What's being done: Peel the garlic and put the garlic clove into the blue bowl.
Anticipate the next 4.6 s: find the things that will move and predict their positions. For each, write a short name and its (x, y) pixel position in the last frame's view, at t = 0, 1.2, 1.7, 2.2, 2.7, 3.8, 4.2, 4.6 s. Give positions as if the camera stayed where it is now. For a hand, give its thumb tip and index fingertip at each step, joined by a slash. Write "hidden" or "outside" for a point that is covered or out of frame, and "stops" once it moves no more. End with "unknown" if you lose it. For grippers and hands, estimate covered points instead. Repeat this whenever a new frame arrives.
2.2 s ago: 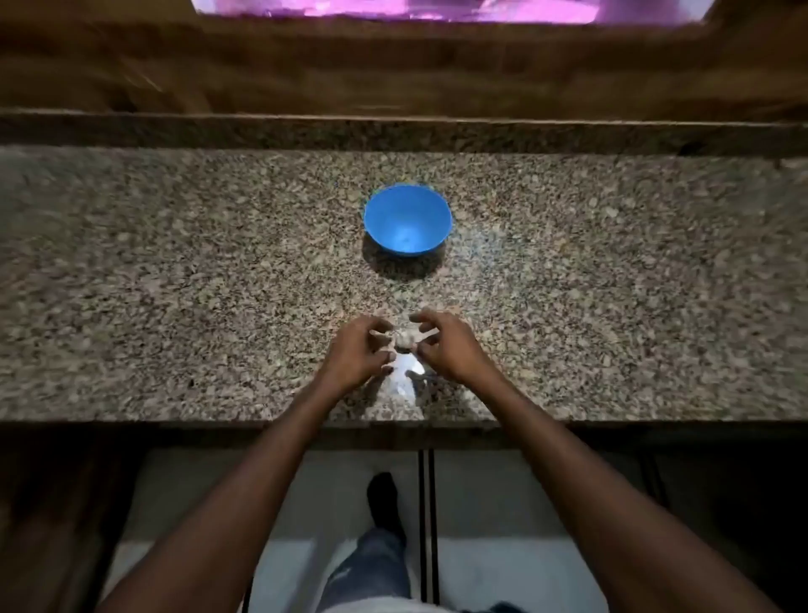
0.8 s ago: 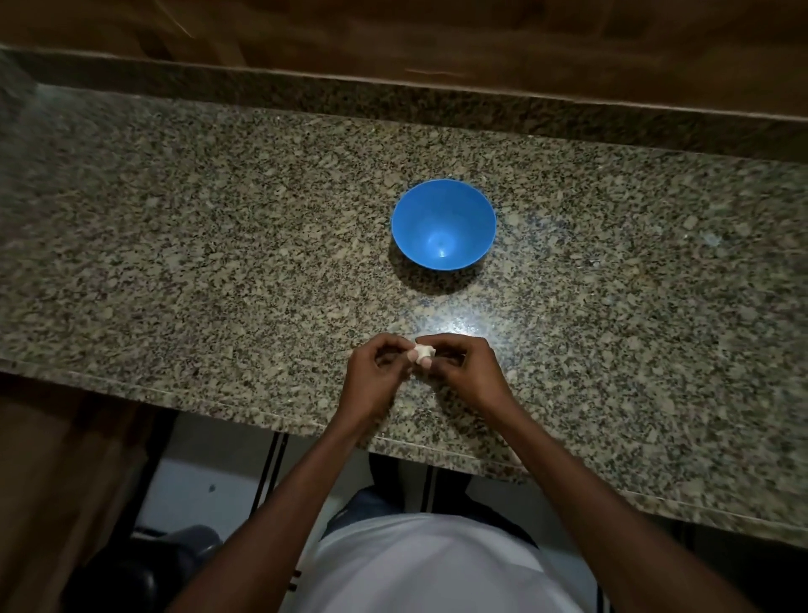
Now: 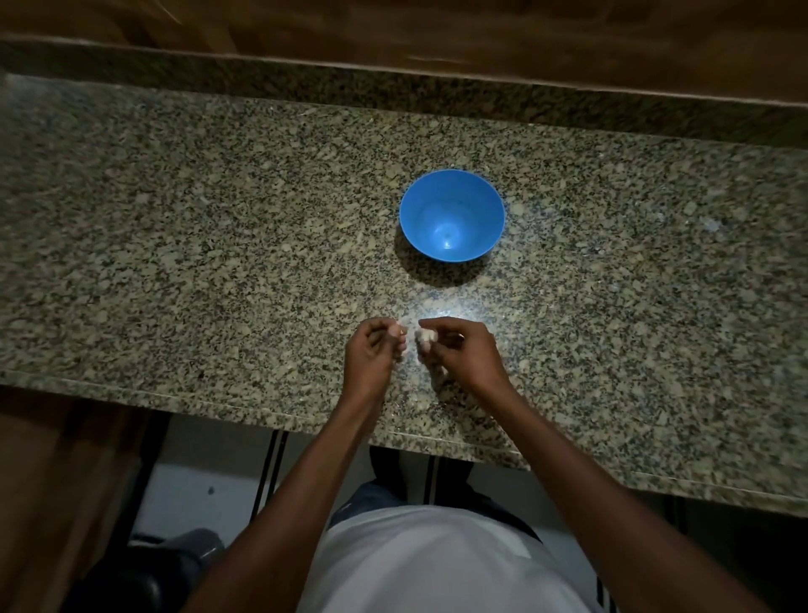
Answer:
garlic bulb: (427, 339) hidden (402, 328) stops
garlic clove: (400, 332) (446, 357) hidden hidden hidden (439, 350) (440, 357) (443, 360)
left hand: (397, 329)/(396, 325) (448, 358)/(435, 343) (412, 377)/(373, 297) (411, 382)/(372, 299) (412, 380)/(372, 298) (437, 348)/(437, 345) stops
right hand: (430, 344)/(424, 324) (443, 359)/(449, 354) (455, 356)/(449, 360) (452, 340)/(453, 353) (451, 349)/(453, 357) (448, 346)/(443, 349) (445, 359)/(444, 356) (449, 351)/(447, 359)

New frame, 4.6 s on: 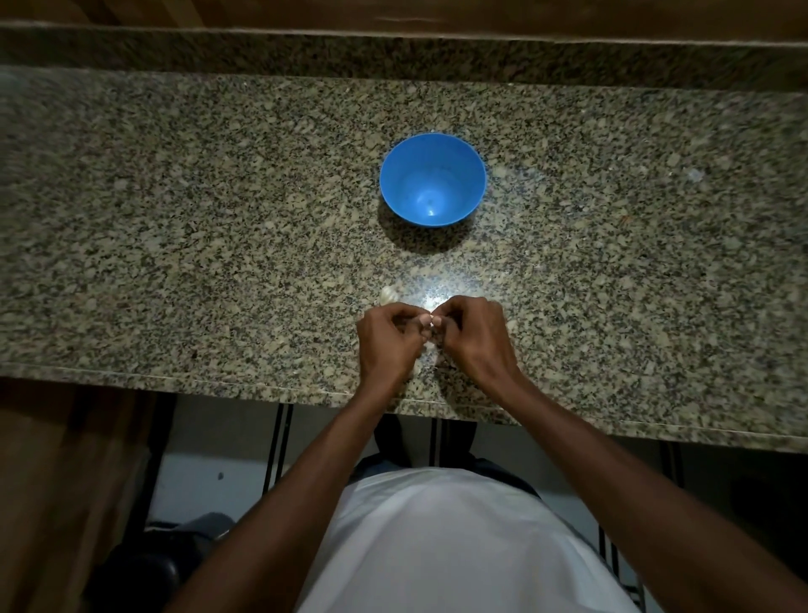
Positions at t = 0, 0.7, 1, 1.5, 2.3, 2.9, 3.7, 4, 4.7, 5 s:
left hand: (424, 318)/(423, 314) (427, 325)/(426, 319) (420, 324)/(427, 315) (427, 324)/(422, 318) (433, 324)/(429, 335) (418, 326)/(415, 318) (420, 325)/(423, 323) (420, 322)/(422, 323) (417, 316)/(412, 317) (419, 327)/(414, 322)
right hand: (436, 315)/(435, 322) (439, 317)/(434, 323) (435, 322)/(434, 323) (444, 325)/(436, 317) (430, 330)/(431, 324) (427, 335)/(424, 324) (435, 325)/(430, 316) (432, 331)/(428, 316) (430, 326)/(425, 315) (434, 338)/(435, 319)

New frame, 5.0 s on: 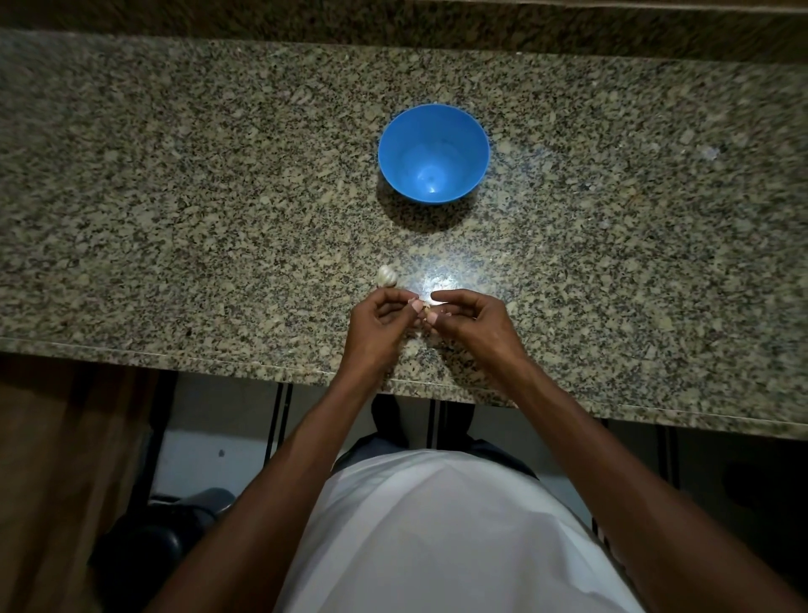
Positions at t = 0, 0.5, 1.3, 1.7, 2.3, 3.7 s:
garlic clove: (427, 310) (451, 305) (462, 246) (462, 246) (462, 246) hidden
garlic skin: hidden (413, 316) (368, 310) (361, 327) (336, 327) (323, 322)
left hand: (417, 307)/(412, 302) (416, 317)/(409, 312) (364, 312)/(366, 305) (359, 327)/(365, 319) (342, 327)/(345, 315) (319, 328)/(317, 324)
right hand: (431, 318)/(433, 299) (458, 307)/(454, 298) (420, 308)/(422, 310) (479, 342)/(467, 326) (428, 335)/(413, 335) (334, 305)/(330, 301)

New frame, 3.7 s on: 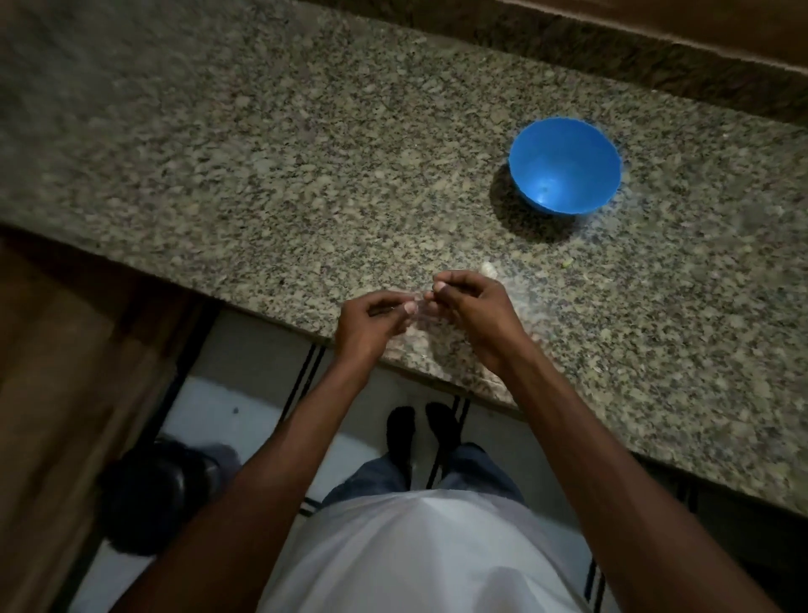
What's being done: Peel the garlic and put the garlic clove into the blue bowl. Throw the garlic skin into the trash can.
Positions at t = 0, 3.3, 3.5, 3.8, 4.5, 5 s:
left hand: (413, 308)/(410, 303) (103, 527)/(125, 517) (103, 519)/(120, 509) (91, 526)/(105, 516) (302, 381)/(307, 369) (476, 254)/(476, 248)
right hand: (439, 288)/(435, 283) (129, 516)/(136, 504) (119, 523)/(120, 511) (108, 517)/(121, 500) (394, 400)/(399, 381) (578, 277)/(574, 263)

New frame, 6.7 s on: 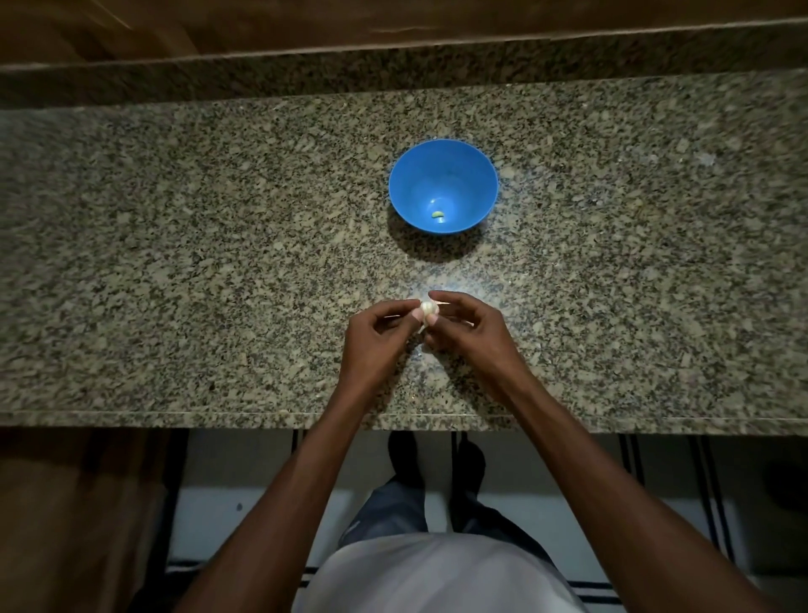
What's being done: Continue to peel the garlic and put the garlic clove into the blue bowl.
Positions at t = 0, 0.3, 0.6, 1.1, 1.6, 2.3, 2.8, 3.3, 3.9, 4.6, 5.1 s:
garlic bulb: (428, 310) (426, 317) (428, 317) (437, 306) (453, 296) stops
garlic clove: hidden hidden hidden (404, 317) (428, 328) hidden hidden hidden (443, 325) (439, 331) (441, 338)
left hand: (421, 312)/(419, 304) (428, 317)/(418, 307) (430, 319)/(426, 313) (402, 320)/(401, 309) (434, 343)/(422, 329) (438, 361)/(396, 304) (436, 358)/(396, 304) (432, 360)/(395, 305) (434, 324)/(434, 321) (433, 328)/(427, 329) (431, 327)/(433, 333)
right hand: (429, 318)/(430, 303) (425, 319)/(424, 305) (428, 322)/(430, 307) (441, 300)/(438, 283) (435, 332)/(428, 324) (466, 331)/(467, 344) (468, 322)/(473, 342) (467, 332)/(469, 340) (452, 332)/(447, 321) (438, 334)/(440, 323) (437, 347)/(435, 332)

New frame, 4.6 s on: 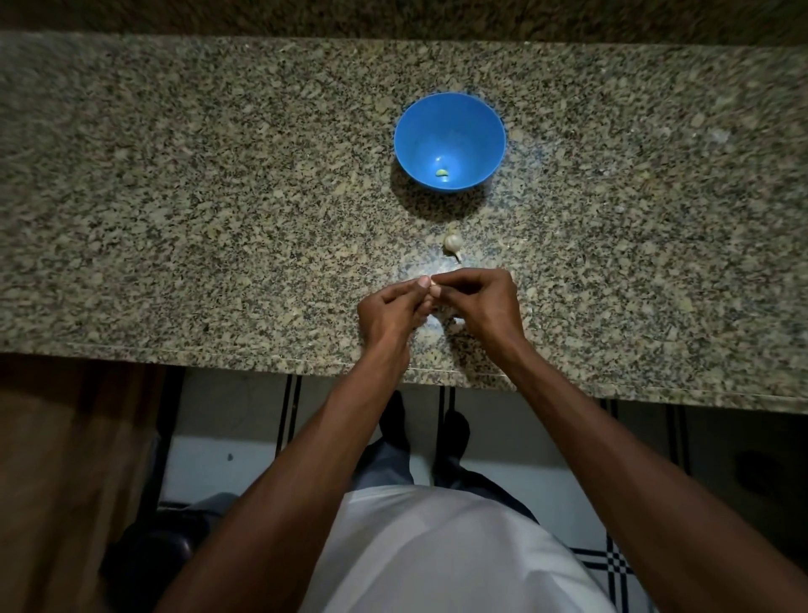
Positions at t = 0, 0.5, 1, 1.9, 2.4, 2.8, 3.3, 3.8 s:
garlic clove: (434, 288) (436, 295) (425, 298) (423, 300) (434, 301) (429, 303) (425, 307) (419, 311)
left hand: (428, 285)/(423, 285) (427, 283)/(428, 291) (409, 294)/(413, 302) (401, 304)/(404, 298) (405, 317)/(412, 302) (421, 310)/(418, 308) (420, 311)/(416, 308) (406, 324)/(416, 314)
right hand: (433, 290)/(435, 280) (431, 303)/(430, 289) (422, 311)/(425, 297) (426, 303)/(423, 297) (438, 304)/(437, 294) (438, 307)/(432, 298) (429, 301)/(430, 302) (424, 306)/(423, 305)

